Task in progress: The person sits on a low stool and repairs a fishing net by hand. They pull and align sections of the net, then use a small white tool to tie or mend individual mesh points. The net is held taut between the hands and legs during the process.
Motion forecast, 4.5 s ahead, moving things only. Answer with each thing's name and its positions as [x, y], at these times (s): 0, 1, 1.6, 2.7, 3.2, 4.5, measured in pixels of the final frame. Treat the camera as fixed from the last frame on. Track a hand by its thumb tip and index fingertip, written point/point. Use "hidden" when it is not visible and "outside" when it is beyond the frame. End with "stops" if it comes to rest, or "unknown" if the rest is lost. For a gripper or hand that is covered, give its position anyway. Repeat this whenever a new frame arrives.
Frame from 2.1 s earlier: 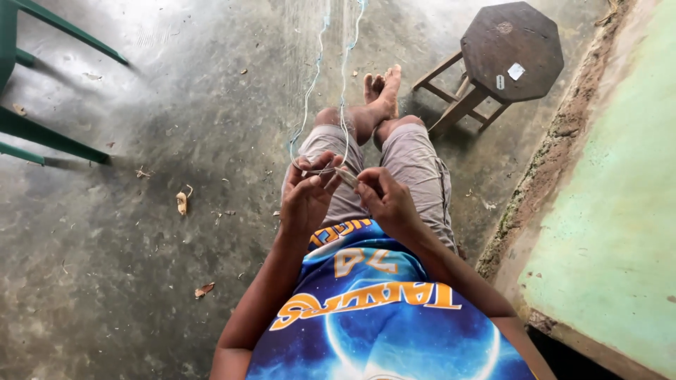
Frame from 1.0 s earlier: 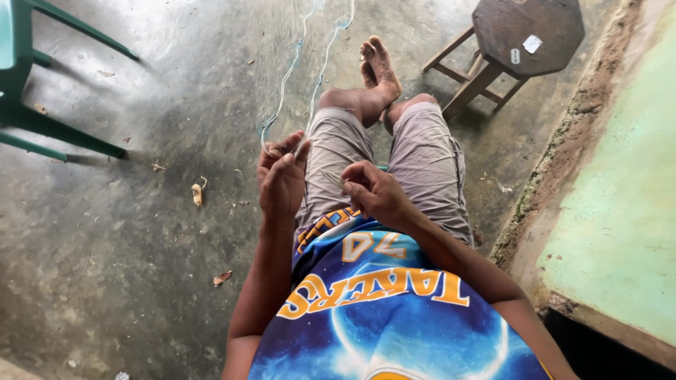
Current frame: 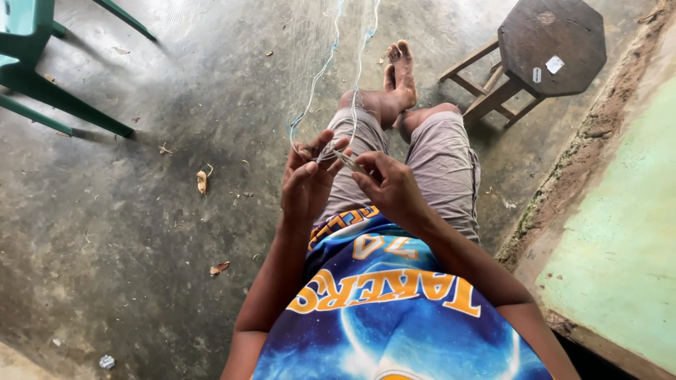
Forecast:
fishing net with white and blue cord: [334, 90] [331, 94] [344, 87] [329, 90] [334, 90] [341, 77]
white netting needle: [351, 164] [341, 154] [349, 128] [351, 178] [377, 160] [414, 140]
left hand: [314, 165]/[305, 157] [329, 169]/[317, 159] [343, 163]/[326, 156] [305, 154]/[318, 150] [346, 162]/[329, 151] [334, 152]/[327, 151]
right hand: [352, 173]/[355, 161] [348, 162]/[356, 156] [345, 118]/[352, 115] [334, 162]/[334, 164] [348, 153]/[350, 152] [428, 123]/[403, 111]

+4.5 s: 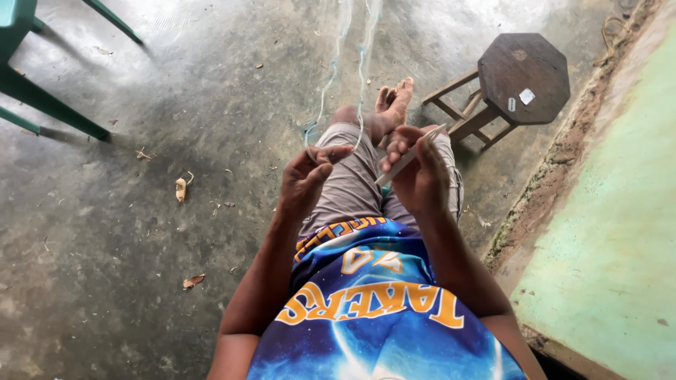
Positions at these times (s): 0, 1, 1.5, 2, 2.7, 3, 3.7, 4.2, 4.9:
fishing net with white and blue cord: [343, 93] [349, 99] [350, 95] [327, 98] [322, 98] [323, 94] [335, 86] [333, 100] [338, 106]
white netting needle: [410, 156] [357, 189] [390, 151] [424, 146] [452, 142] [463, 153] [442, 187] [389, 209] [300, 247]
left hand: [332, 163]/[326, 162] [327, 165]/[323, 161] [333, 166]/[327, 165] [318, 161]/[309, 162] [307, 155]/[301, 158] [313, 148]/[306, 151] [330, 144]/[314, 146] [336, 160]/[312, 164] [339, 168]/[318, 170]
right hand: [424, 141]/[399, 129] [353, 177]/[345, 180] [384, 159]/[376, 146] [448, 138]/[416, 137] [467, 122]/[449, 126] [483, 136]/[463, 137] [435, 194]/[415, 192] [365, 122]/[354, 125] [299, 256]/[303, 251]

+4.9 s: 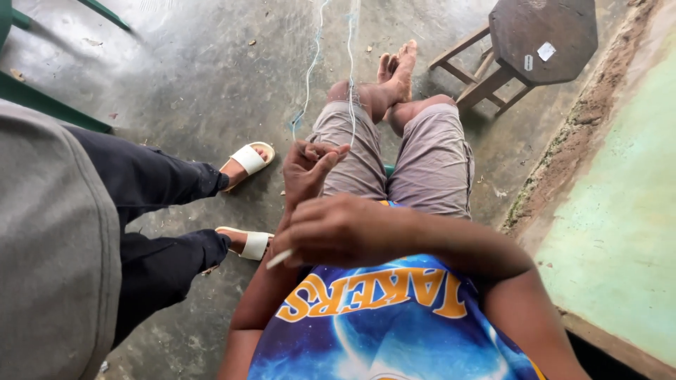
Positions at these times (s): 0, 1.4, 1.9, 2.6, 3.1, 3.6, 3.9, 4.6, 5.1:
fishing net with white and blue cord: [330, 87] [326, 79] [332, 81] [350, 78] [321, 84] [325, 87] [334, 84] [326, 82] [325, 85]
white netting needle: [285, 255] [390, 161] [339, 206] [250, 285] [385, 144] [354, 144] [355, 154] [354, 150] [354, 148]
left hand: [336, 153]/[314, 158] [324, 151]/[305, 149] [324, 144]/[307, 146] [339, 169]/[320, 157] [325, 151]/[304, 151] [329, 154]/[312, 153] [335, 157]/[317, 152] [331, 151]/[315, 148] [327, 151]/[311, 147]
right hand: [285, 266]/[289, 258] [383, 170]/[373, 156] [361, 241]/[342, 235] [253, 287]/[233, 286] [384, 151]/[375, 129] [349, 145]/[361, 135] [348, 164]/[352, 149] [379, 172]/[375, 167] [358, 149]/[357, 143]

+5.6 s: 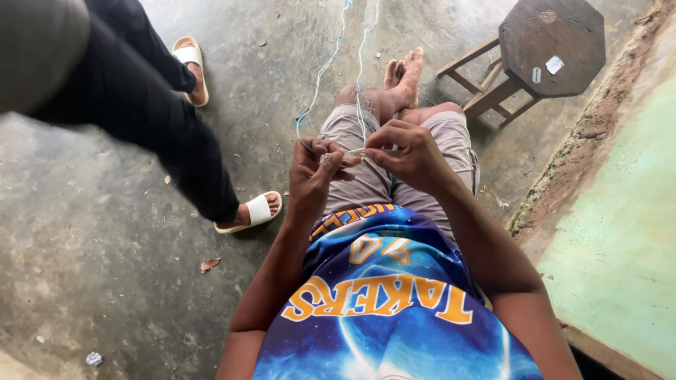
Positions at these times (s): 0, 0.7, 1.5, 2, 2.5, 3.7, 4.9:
fishing net with white and blue cord: [338, 90] [344, 91] [333, 85] [332, 94] [331, 98] [330, 104] [333, 104]
white netting needle: [361, 151] [356, 161] [364, 192] [407, 133] [406, 99] [382, 113] [399, 122]
left hand: [336, 151]/[322, 149] [345, 158]/[332, 153] [341, 153]/[321, 154] [331, 155]/[316, 153] [336, 164]/[315, 161] [345, 171]/[314, 166] [343, 169]/[323, 171]
right hand: [366, 154]/[365, 150] [354, 160]/[357, 156] [379, 228]/[368, 212] [436, 96]/[417, 95] [409, 54]/[394, 63] [371, 122]/[368, 117] [381, 116]/[385, 120]

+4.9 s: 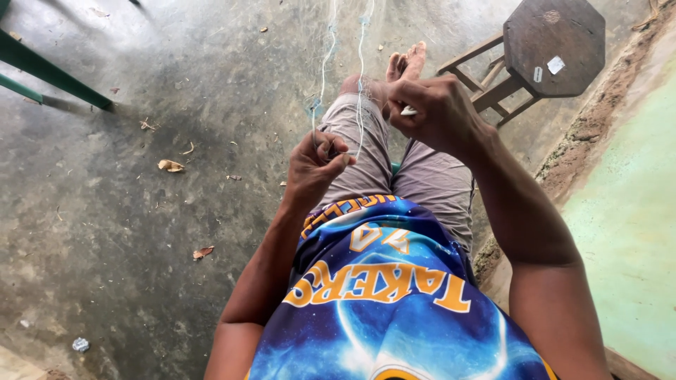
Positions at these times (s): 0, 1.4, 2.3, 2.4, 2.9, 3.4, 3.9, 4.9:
fishing net with white and blue cord: [342, 90] [372, 76] [383, 77] [378, 79] [379, 84] [378, 82] [406, 59] outside
white netting needle: [409, 110] [443, 204] [400, 176] [403, 180] [419, 177] [422, 178] [404, 177] [412, 141]
left hand: [349, 156]/[329, 157] [363, 164]/[340, 163] [378, 164]/[354, 158] [377, 166]/[358, 159] [376, 168]/[351, 166] [381, 162]/[355, 166] [387, 149]/[362, 148] [413, 104]/[389, 98]
right hand: [390, 103]/[395, 108] [406, 206]/[396, 194] [379, 168]/[387, 156] [379, 163]/[382, 157] [387, 174]/[390, 173] [385, 178]/[387, 178] [405, 148]/[391, 153] [526, 79]/[533, 69]

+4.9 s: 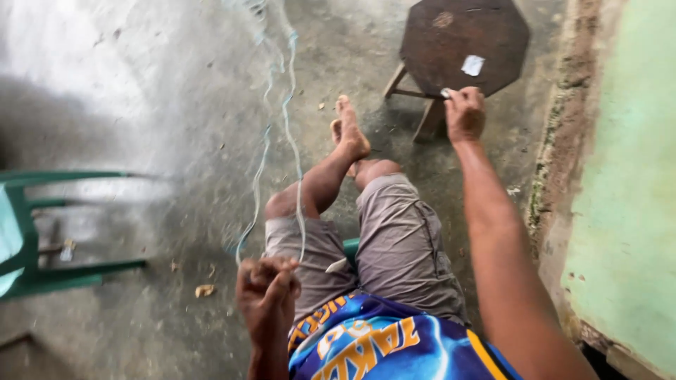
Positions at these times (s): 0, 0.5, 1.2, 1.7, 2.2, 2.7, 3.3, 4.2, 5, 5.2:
fishing net with white and blue cord: [278, 148] [264, 197] [249, 234] [231, 251] [233, 255] [242, 248] [245, 243] [244, 209] [231, 224] [209, 236]
white netting needle: [337, 265] [337, 265] [337, 265] [337, 265] [337, 265] [337, 265] [337, 265] [337, 265] [322, 268] [230, 302]
small razor blade: [447, 93] [405, 164] [289, 362] [275, 378] [276, 358] [289, 331] [300, 317] [448, 137] [420, 107] [420, 107]
left hand: [286, 269]/[259, 281] [300, 274]/[277, 288] [309, 307]/[289, 313] [301, 312]/[285, 315] [300, 310]/[281, 311] [299, 311]/[280, 313] [302, 309]/[285, 314] [270, 299]/[249, 311] [242, 306]/[233, 311] [217, 310]/[209, 313]
right hand: [448, 101]/[448, 91] [371, 211]/[373, 204] [318, 303]/[320, 299] [308, 317]/[309, 310] [308, 303]/[307, 299] [318, 288]/[317, 283] [325, 279]/[323, 276] [455, 134]/[457, 129] [315, 274]/[312, 270] [342, 261]/[331, 258]

